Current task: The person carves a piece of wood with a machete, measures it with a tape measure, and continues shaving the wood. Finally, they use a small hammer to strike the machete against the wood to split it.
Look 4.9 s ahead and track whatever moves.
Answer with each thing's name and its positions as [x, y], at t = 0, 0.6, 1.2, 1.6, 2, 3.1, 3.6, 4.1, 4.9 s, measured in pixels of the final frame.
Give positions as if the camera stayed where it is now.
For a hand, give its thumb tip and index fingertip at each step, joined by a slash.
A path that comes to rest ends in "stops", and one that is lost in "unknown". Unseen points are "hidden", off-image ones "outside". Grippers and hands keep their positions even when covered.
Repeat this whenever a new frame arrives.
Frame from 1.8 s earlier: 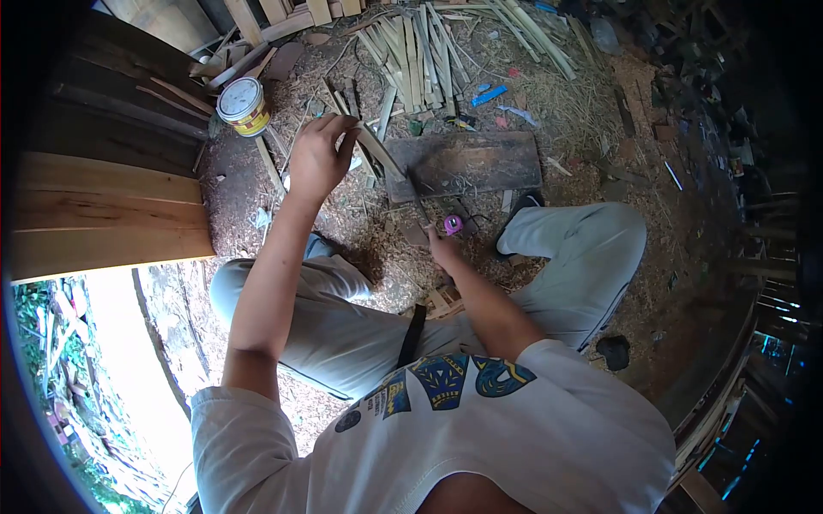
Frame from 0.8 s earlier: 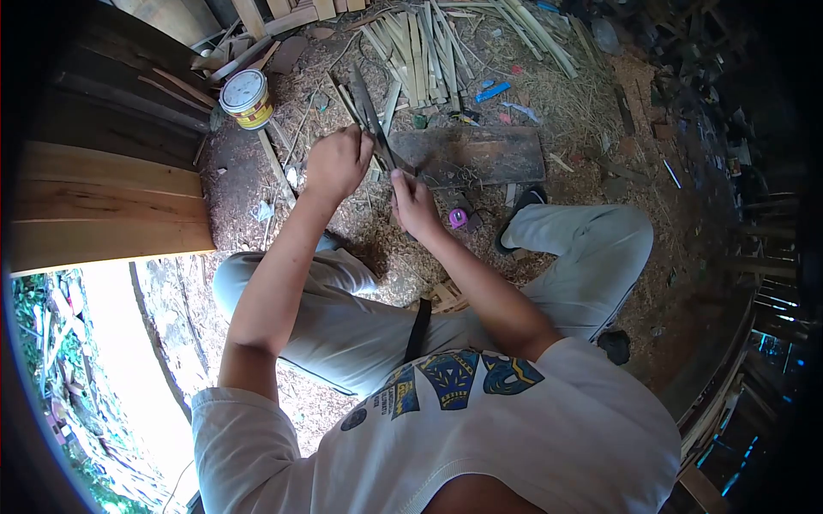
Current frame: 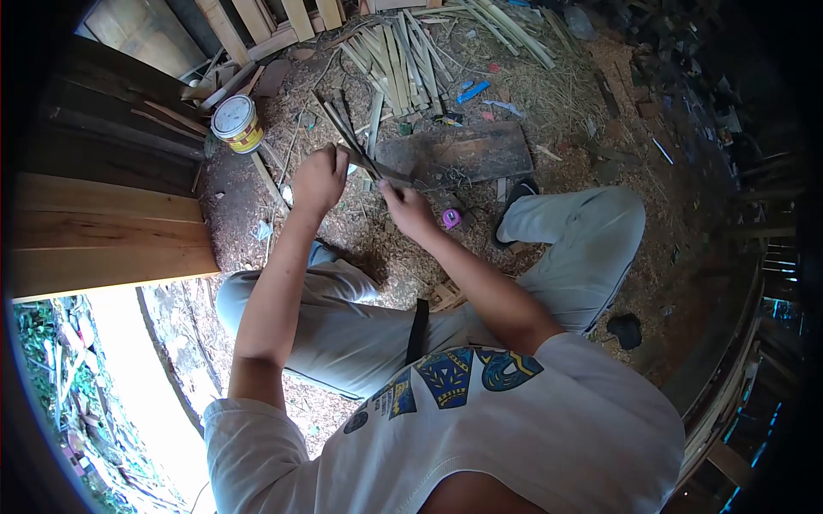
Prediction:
black-handled machete: [366, 161] [403, 160] [404, 159] [374, 146] [413, 204] [409, 151] [364, 125] [381, 107] [379, 99]
flat bamboo strip: [369, 164] [362, 151] [366, 145] [366, 146] [363, 147] [372, 149] [364, 148] [371, 143] [383, 143]
left hand: [342, 149]/[333, 161] [351, 136]/[338, 146] [347, 125]/[334, 143] [354, 130]/[343, 147] [350, 132]/[338, 148] [343, 132]/[337, 152] [350, 139]/[350, 146] [356, 122]/[356, 127] [372, 115]/[373, 126]
right hand: [383, 185]/[394, 210] [411, 178]/[411, 204] [410, 177]/[415, 202] [392, 174]/[398, 199] [420, 211]/[429, 239] [413, 170]/[417, 200] [380, 148]/[384, 180] [395, 130]/[393, 167] [394, 126]/[393, 163]

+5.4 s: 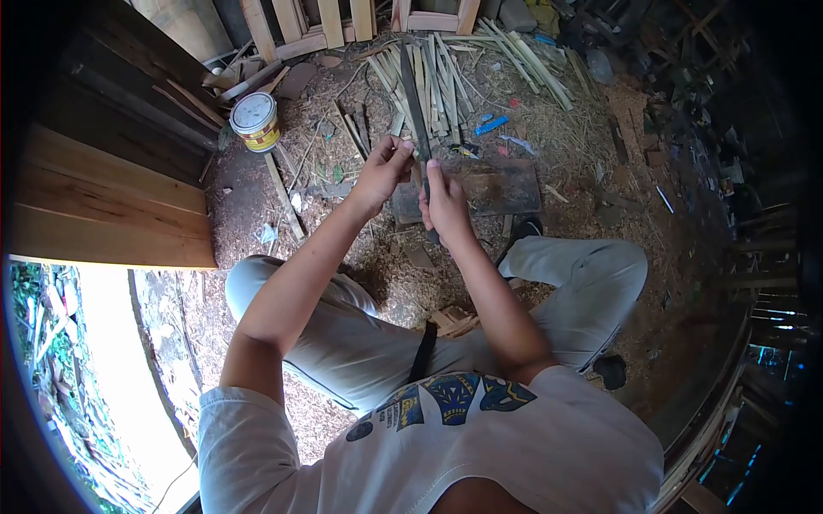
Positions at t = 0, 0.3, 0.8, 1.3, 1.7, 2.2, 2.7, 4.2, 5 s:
black-handled machete: [420, 132] [432, 126] [426, 127] [422, 134] [426, 129] [427, 127] [427, 126] [431, 127] [414, 163]
right hand: [435, 160]/[427, 196] [442, 156]/[432, 192] [440, 157]/[430, 194] [437, 162]/[429, 197] [440, 157]/[429, 192] [440, 157]/[430, 191] [441, 156]/[430, 189] [445, 156]/[432, 192] [426, 191]/[419, 225]

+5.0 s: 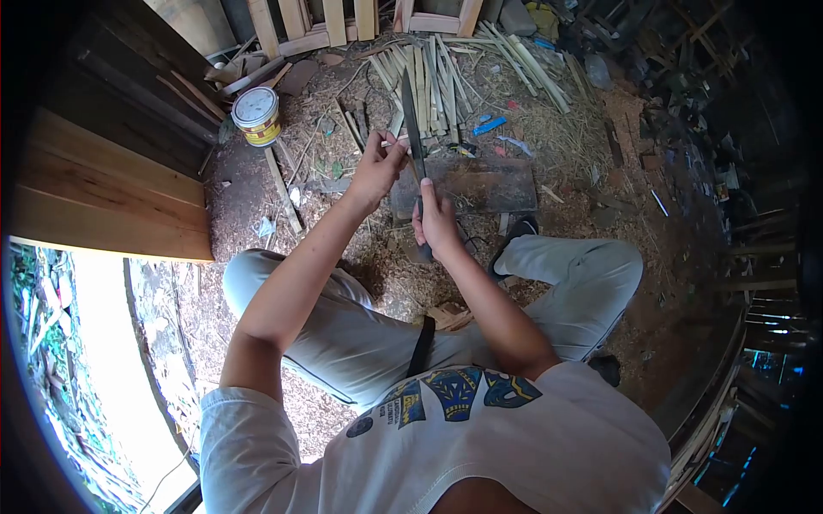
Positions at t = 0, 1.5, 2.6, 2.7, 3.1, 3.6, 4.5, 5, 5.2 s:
black-handled machete: [417, 154] [409, 195] [418, 200] [433, 209] [437, 218] [439, 221] [447, 221] [509, 172] [522, 174]
flat bamboo strip: [408, 157] [402, 171] [414, 171] [412, 170] [417, 173] [414, 172] [422, 168] [482, 151] [488, 168]
left hand: [405, 142]/[398, 146] [373, 144]/[367, 167] [392, 148]/[391, 173] [395, 150]/[392, 174] [405, 153]/[401, 183] [397, 151]/[385, 179] [402, 149]/[384, 156] [433, 181]/[436, 185] [431, 211]/[433, 212]
right hand: [427, 182]/[419, 215] [417, 213]/[418, 236] [426, 220]/[424, 236] [431, 220]/[429, 242] [443, 230]/[441, 256] [440, 232]/[443, 261] [439, 228]/[442, 250] [499, 170]/[485, 183] [500, 167]/[492, 176]

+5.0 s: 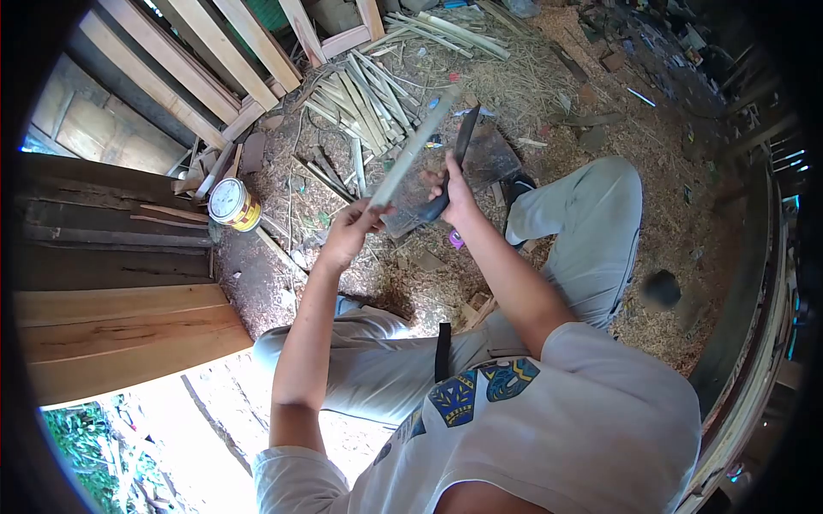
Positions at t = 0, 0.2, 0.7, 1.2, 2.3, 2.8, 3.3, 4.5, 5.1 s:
black-handled machete: [459, 152] [471, 147] [435, 168] [371, 164] [406, 134] [411, 156] [411, 200] [414, 219] [399, 198]
flat bamboo strip: [411, 152] [431, 162] [414, 202] [363, 219] [356, 178] [385, 181] [372, 201] [394, 200] [394, 185]
left hand: [379, 205]/[387, 205] [397, 230]/[402, 228] [378, 229]/[371, 227] [302, 184]/[318, 177] [348, 164]/[337, 157] [373, 166]/[359, 161] [353, 188]/[346, 206] [366, 205]/[385, 213] [369, 183]/[384, 196]
right hand: [448, 156]/[442, 174] [446, 152]/[444, 164] [411, 185]/[422, 190] [369, 220]/[381, 217] [429, 174]/[434, 175] [419, 188]/[424, 192] [416, 229]/[423, 234] [436, 242]/[447, 235] [416, 222]/[431, 225]

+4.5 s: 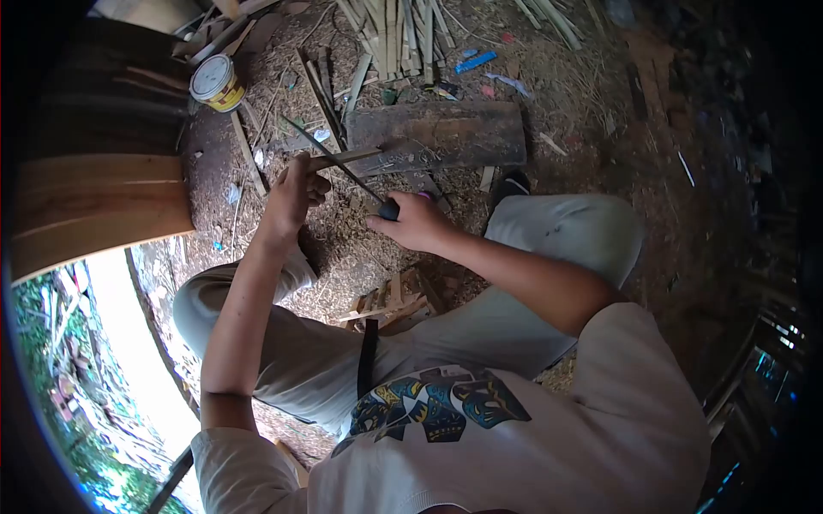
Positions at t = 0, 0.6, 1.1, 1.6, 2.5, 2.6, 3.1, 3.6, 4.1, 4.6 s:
black-handled machete: [360, 184] [355, 153] [380, 161] [379, 173] [398, 177] [393, 168] [394, 175] [400, 167] [330, 135] [335, 133]
flat bamboo strip: [341, 158] [346, 140] [352, 130] [337, 135] [337, 133] [337, 131] [342, 126] [340, 123] [351, 130] [354, 130]
left hand: [303, 154]/[327, 168] [315, 130]/[331, 149] [321, 118]/[326, 139] [292, 124]/[303, 148] [299, 122]/[318, 143] [303, 120]/[320, 142] [311, 113]/[327, 136] [298, 105]/[314, 132] [315, 130]/[302, 148] [318, 130]/[308, 142]
right hand: [371, 223]/[391, 216] [360, 190]/[378, 197] [387, 203]/[403, 213] [390, 211]/[403, 218] [404, 205]/[417, 212] [406, 207]/[417, 213] [412, 211]/[420, 214] [398, 197]/[404, 202] [358, 198]/[366, 187] [358, 194]/[363, 185]

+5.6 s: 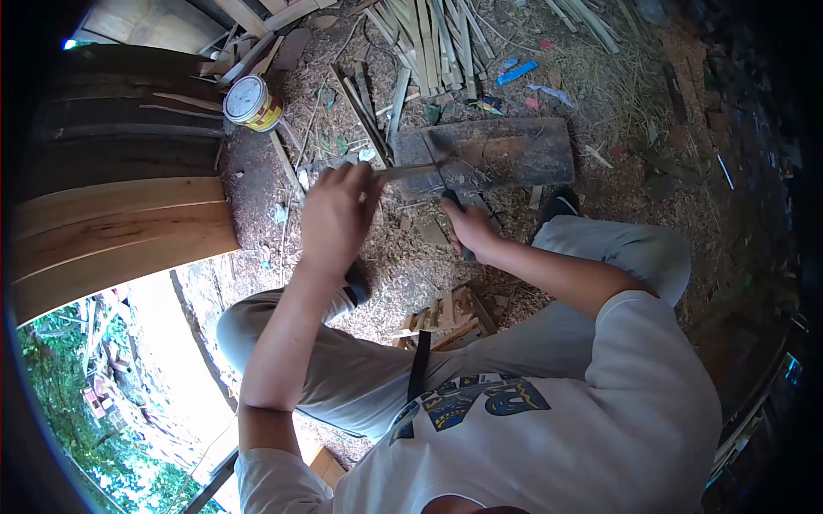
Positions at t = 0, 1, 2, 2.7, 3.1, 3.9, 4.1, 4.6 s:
black-handled machete: [445, 186] [404, 184] [458, 213] [472, 203] [395, 195] [387, 210] [424, 209] [468, 207]
flat bamboo strip: [403, 171] [409, 166] [392, 174] [372, 186] [359, 208] [341, 232] [350, 228] [319, 227]
left hand: [378, 183]/[368, 179] [369, 170]/[365, 164] [343, 168]/[348, 188] [324, 185]/[338, 206] [323, 217]/[328, 234] [321, 223]/[320, 238] [323, 217]/[325, 230] [316, 231]/[323, 239]
right hand: [441, 205]/[451, 225] [434, 224]/[445, 244] [455, 229]/[466, 255] [481, 230]/[489, 228] [416, 225]/[426, 226] [408, 242]/[419, 243] [437, 238]/[445, 248] [485, 242]/[499, 232]

